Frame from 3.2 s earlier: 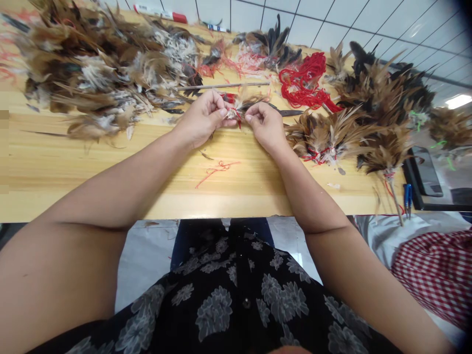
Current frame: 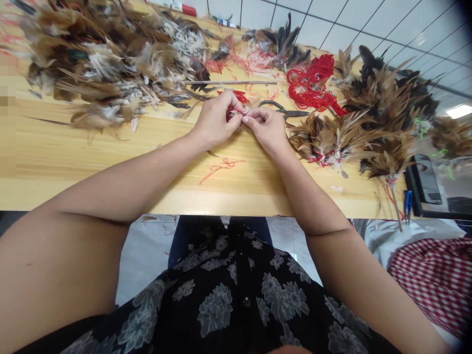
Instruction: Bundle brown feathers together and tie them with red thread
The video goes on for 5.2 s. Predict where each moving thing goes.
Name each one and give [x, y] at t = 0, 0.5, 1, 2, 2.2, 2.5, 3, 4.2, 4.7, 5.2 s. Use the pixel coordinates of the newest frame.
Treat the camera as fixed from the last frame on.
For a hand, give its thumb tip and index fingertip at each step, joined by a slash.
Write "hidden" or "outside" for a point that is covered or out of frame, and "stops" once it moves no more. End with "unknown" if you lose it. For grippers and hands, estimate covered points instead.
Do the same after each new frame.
brown feather bundle with red thread: [247, 112] [252, 127] [249, 132] [244, 120] [245, 117] [245, 113] [243, 110] [245, 114] [246, 107] [242, 107]
left hand: [239, 119]/[234, 114] [252, 129]/[241, 123] [252, 126]/[233, 128] [246, 119]/[237, 128] [244, 121]/[236, 130] [241, 121]/[235, 129] [247, 111]/[232, 121] [238, 122]/[238, 126] [238, 129]/[240, 125] [245, 129]/[238, 126]
right hand: [232, 116]/[241, 120] [249, 120]/[246, 122] [244, 124]/[243, 128] [244, 132]/[235, 133] [247, 132]/[236, 135] [246, 132]/[236, 133] [244, 122]/[242, 126] [246, 125]/[241, 132] [245, 126]/[241, 125] [245, 125]/[240, 124]

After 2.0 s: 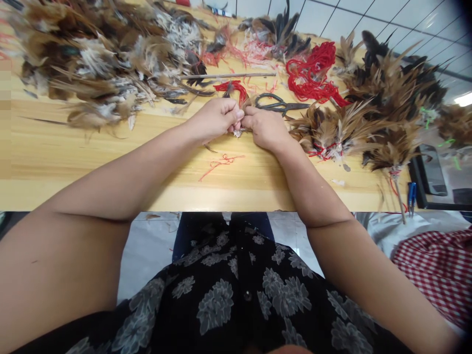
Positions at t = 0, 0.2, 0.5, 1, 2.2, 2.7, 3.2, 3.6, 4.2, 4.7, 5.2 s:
brown feather bundle with red thread: [243, 114] [243, 111] [243, 107] [241, 104] [244, 108] [244, 101] [240, 100] [243, 104] [244, 110] stops
left hand: [245, 113]/[235, 123] [243, 116]/[235, 125] [239, 116]/[234, 124] [246, 105]/[230, 116] [236, 117]/[237, 121] [237, 124]/[239, 119] [244, 124]/[237, 121] [238, 124]/[237, 123] [239, 124]/[236, 120] [244, 122]/[239, 114] [238, 125]/[242, 122]
right hand: [243, 127]/[234, 128] [246, 127]/[235, 130] [245, 127]/[235, 129] [243, 116]/[241, 121] [245, 120]/[240, 127] [244, 121]/[240, 120] [244, 120]/[239, 119] [241, 121]/[237, 118] [243, 121]/[240, 121] [243, 117]/[244, 120] [247, 119]/[244, 123]

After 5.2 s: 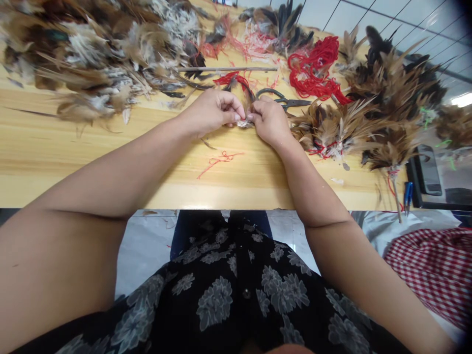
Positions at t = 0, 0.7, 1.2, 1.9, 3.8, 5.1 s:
brown feather bundle with red thread: [246, 107] [244, 106] [244, 104] [244, 101] [255, 89] [348, 128]
left hand: [237, 122]/[242, 118] [245, 122]/[236, 114] [248, 118]/[237, 107] [247, 116]/[238, 106] [240, 112]/[234, 101] [228, 108]/[233, 107]
right hand: [247, 115]/[244, 119] [246, 107]/[243, 108] [244, 120]/[236, 117] [241, 117]/[241, 117] [244, 106]/[257, 112] [357, 130]/[355, 128]

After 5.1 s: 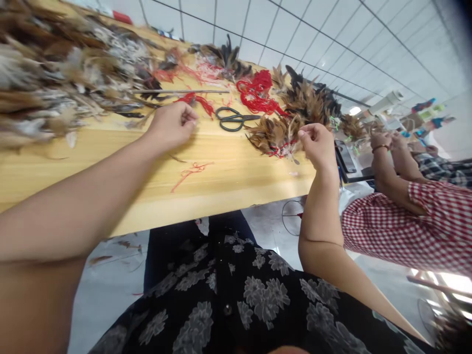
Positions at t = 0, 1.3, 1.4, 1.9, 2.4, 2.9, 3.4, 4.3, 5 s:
small bunch of brown feathers: hidden hidden hidden hidden hidden [190, 113] [192, 103] [198, 101] [205, 93]
left hand: [191, 123]/[195, 122] [173, 112]/[172, 111] [175, 117]/[172, 114] [170, 114]/[171, 113] [172, 105]/[175, 110] [190, 106]/[186, 108] unknown
right hand: [296, 134]/[295, 132] [199, 129]/[185, 114] [200, 130]/[186, 116] [199, 129]/[190, 122] [201, 120]/[192, 103] [191, 122]/[188, 128] [192, 110]/[197, 122] [197, 113]/[201, 122] [195, 94]/[207, 113]

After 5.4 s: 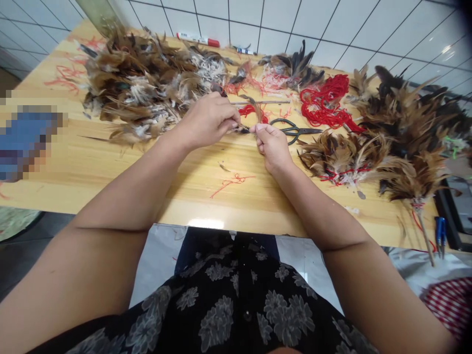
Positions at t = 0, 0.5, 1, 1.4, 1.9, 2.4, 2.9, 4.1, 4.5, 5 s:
small bunch of brown feathers: [257, 111] [245, 130] [255, 111] [252, 124] [249, 114] [251, 113] [261, 112] [248, 119] [245, 132] [257, 110]
left hand: [236, 131]/[233, 129] [238, 133]/[234, 132] [247, 115]/[237, 113] [265, 128]/[243, 137] [258, 120]/[239, 125] [260, 124]/[240, 128] [226, 123]/[222, 121] [242, 133]/[240, 132] [241, 136]/[241, 132] [249, 124]/[238, 123]
right hand: [249, 121]/[251, 132] [233, 128]/[244, 139] [229, 120]/[250, 135] [225, 129]/[244, 144] [226, 129]/[241, 142] [230, 130]/[240, 139] [234, 118]/[250, 136] [239, 135]/[245, 141] [230, 134]/[244, 142] [235, 113]/[253, 134]

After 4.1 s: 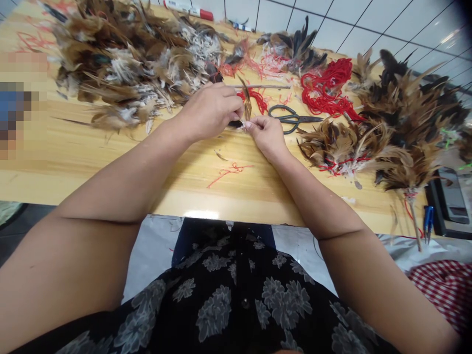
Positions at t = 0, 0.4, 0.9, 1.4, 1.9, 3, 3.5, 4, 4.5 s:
small bunch of brown feathers: [246, 104] [243, 119] [257, 93] [246, 101] [247, 98] [252, 97] [245, 97] [255, 93] [260, 91]
left hand: [240, 120]/[237, 119] [239, 123]/[239, 118] [248, 109]/[236, 108] [256, 114]/[237, 113] [260, 111]/[238, 115] [258, 116]/[239, 116] [262, 115]/[245, 116] [221, 79]/[207, 78] [234, 124]/[234, 119]
right hand: [237, 122]/[242, 129] [227, 121]/[242, 130] [233, 96]/[251, 121] [228, 106]/[242, 126] [225, 113]/[242, 129] [225, 113]/[244, 126] [225, 109]/[247, 128] [239, 110]/[252, 121] [241, 95]/[254, 118]

